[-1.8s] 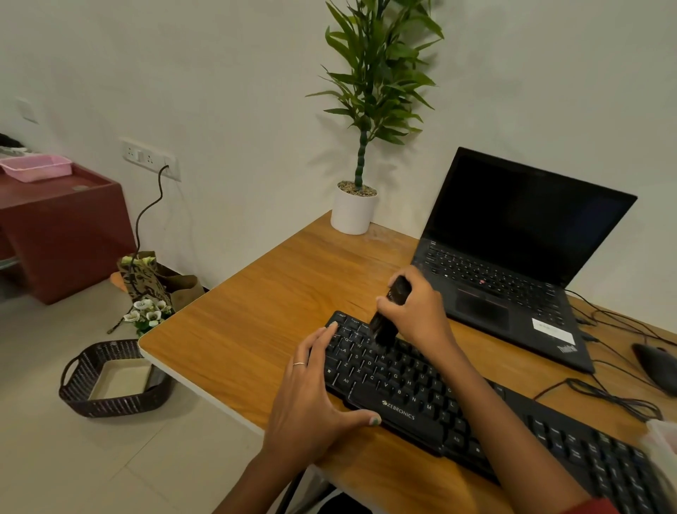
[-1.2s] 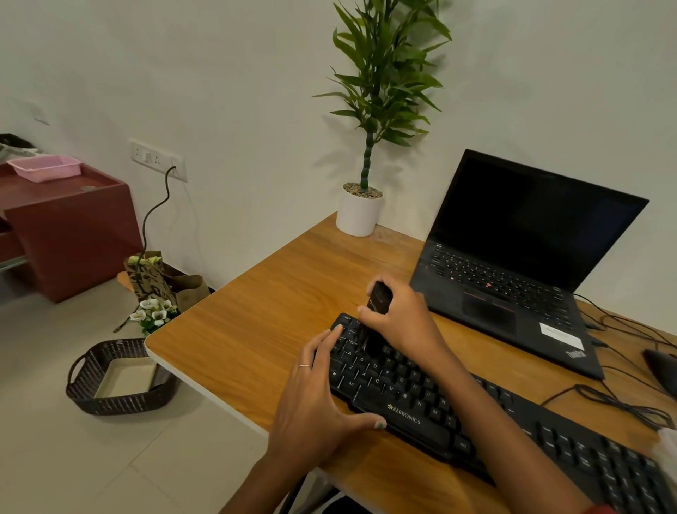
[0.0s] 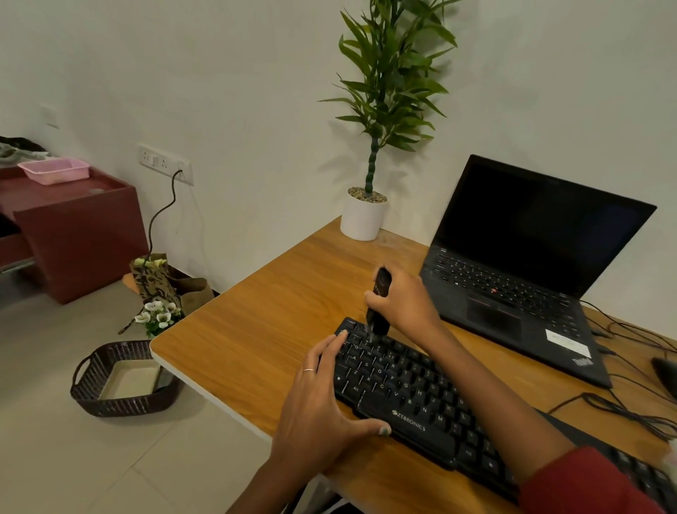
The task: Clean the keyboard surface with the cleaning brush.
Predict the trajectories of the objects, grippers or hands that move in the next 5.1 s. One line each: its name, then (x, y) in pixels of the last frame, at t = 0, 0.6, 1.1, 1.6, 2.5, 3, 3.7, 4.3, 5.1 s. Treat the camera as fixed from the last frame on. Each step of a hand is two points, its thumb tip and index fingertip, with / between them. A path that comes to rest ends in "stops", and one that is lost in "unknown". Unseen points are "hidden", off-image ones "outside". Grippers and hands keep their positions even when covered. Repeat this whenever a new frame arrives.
black cleaning brush: (379, 303) (367, 304) (351, 302) (373, 310) (364, 327) (380, 318) (379, 313) (364, 305) (361, 324)
left hand: (396, 432)/(348, 329) (398, 434)/(353, 333) (401, 432)/(352, 329) (401, 433)/(350, 326) (411, 426)/(317, 320) (412, 427)/(316, 319) (412, 425)/(310, 318) (408, 419)/(312, 316) (383, 414)/(303, 312)
right hand: (364, 292)/(374, 281) (347, 301)/(351, 285) (330, 303)/(334, 292) (353, 303)/(360, 292) (344, 314)/(354, 305) (362, 301)/(373, 293) (363, 296)/(372, 287) (348, 289)/(357, 280) (343, 304)/(353, 294)

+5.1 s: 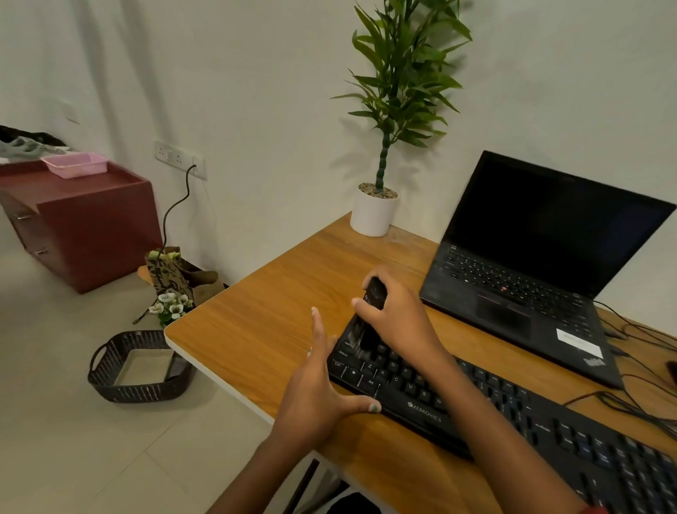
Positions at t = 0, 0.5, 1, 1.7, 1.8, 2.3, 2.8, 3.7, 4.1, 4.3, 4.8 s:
black cleaning brush: (369, 317) (349, 342) (349, 348) (373, 347) (395, 349) (366, 346) (378, 325) (373, 320) (376, 311) (380, 301) (367, 307)
left hand: (389, 406)/(312, 304) (364, 392)/(303, 306) stops
right hand: (352, 297)/(362, 287) (330, 325)/(338, 313) (329, 333)/(339, 318) (352, 345)/(357, 331) (369, 356)/(374, 342) (343, 343)/(349, 327) (354, 316)/(364, 305) (352, 314)/(360, 302) (356, 305)/(363, 295) (361, 291)/(369, 282) (347, 302)/(355, 291)

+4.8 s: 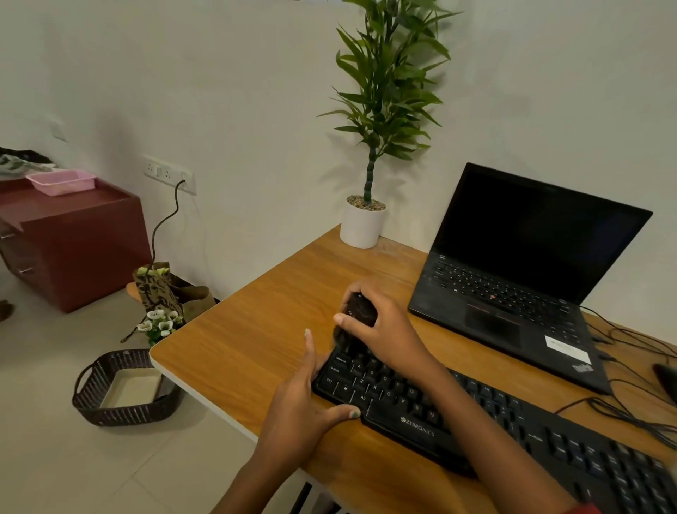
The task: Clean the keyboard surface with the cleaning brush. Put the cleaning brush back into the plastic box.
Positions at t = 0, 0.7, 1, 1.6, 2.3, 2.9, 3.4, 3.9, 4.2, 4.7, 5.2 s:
black cleaning brush: (355, 321) (400, 321) (388, 318) (390, 336) (401, 368) (532, 415) outside outside outside outside outside
left hand: (359, 409)/(303, 327) (359, 405)/(306, 327) (358, 406)/(307, 327) (360, 406)/(312, 329) (363, 405)/(317, 329) (370, 404)/(341, 339) (477, 495)/(456, 417) (519, 486)/(483, 394) (519, 483)/(476, 393) (512, 477)/(470, 392) (504, 484)/(481, 416)
right hand: (336, 317)/(343, 305) (379, 318)/(384, 306) (370, 317)/(375, 303) (370, 333)/(377, 319) (378, 363)/(384, 351) (518, 393)/(528, 380) outside outside outside outside outside

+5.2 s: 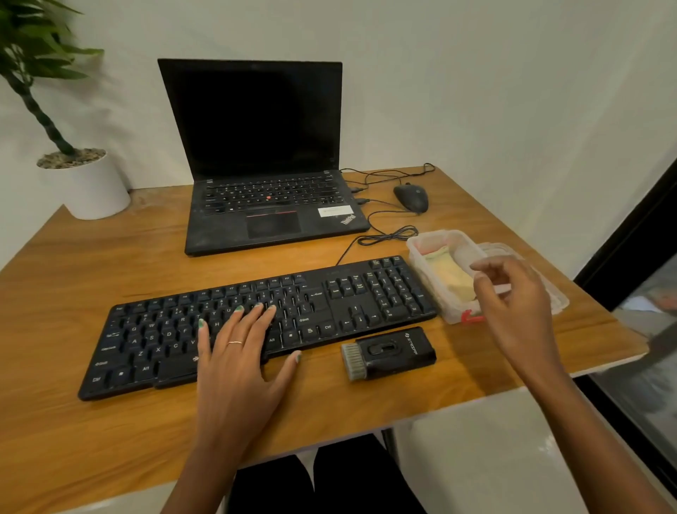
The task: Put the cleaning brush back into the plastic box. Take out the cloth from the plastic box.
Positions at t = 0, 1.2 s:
pale yellow cloth: (452, 273) (463, 248)
right hand: (478, 275)/(472, 262) (466, 227)/(460, 210)

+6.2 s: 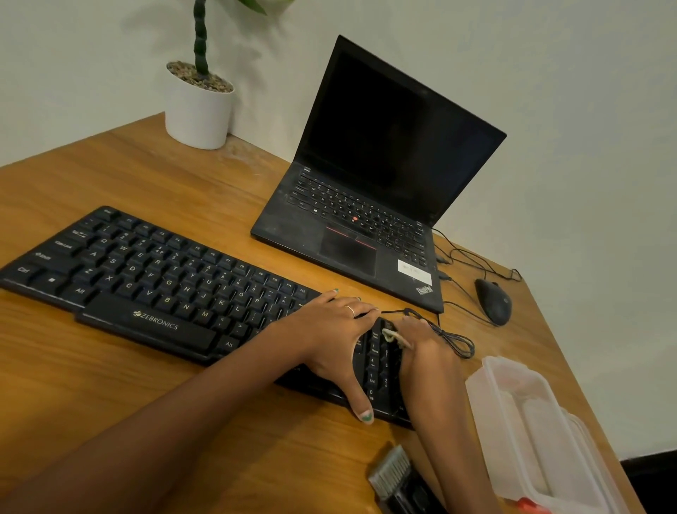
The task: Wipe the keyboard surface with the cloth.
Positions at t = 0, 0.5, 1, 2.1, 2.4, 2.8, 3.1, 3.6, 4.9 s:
pale yellow cloth: hidden hidden (405, 369) (391, 340) (391, 338) (405, 358) (411, 366) (416, 383) (380, 391)

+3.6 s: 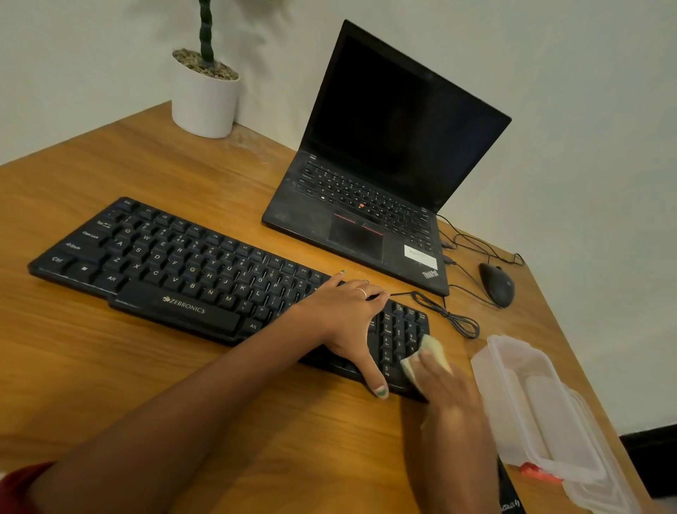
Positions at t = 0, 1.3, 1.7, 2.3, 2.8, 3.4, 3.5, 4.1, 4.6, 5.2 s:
pale yellow cloth: (425, 360) (391, 367) (409, 369) (384, 379) (393, 322) (388, 299) (382, 299) (375, 299) (326, 282) (350, 292)
left hand: (383, 385)/(393, 287) (347, 362)/(324, 318) (344, 373)/(339, 301) (342, 380)/(337, 306) (341, 364)/(340, 300) (342, 361)/(341, 298) (341, 362)/(341, 298) (342, 360)/(340, 297) (339, 358)/(336, 296) (343, 362)/(344, 299)
right hand: (408, 414)/(405, 346) (373, 436)/(365, 368) (377, 404)/(382, 350) (394, 378)/(391, 330) (402, 294)/(381, 284) (393, 305)/(376, 276) (388, 302)/(370, 286) (388, 300)/(369, 293) (338, 276)/(317, 274) (366, 282)/(343, 278)

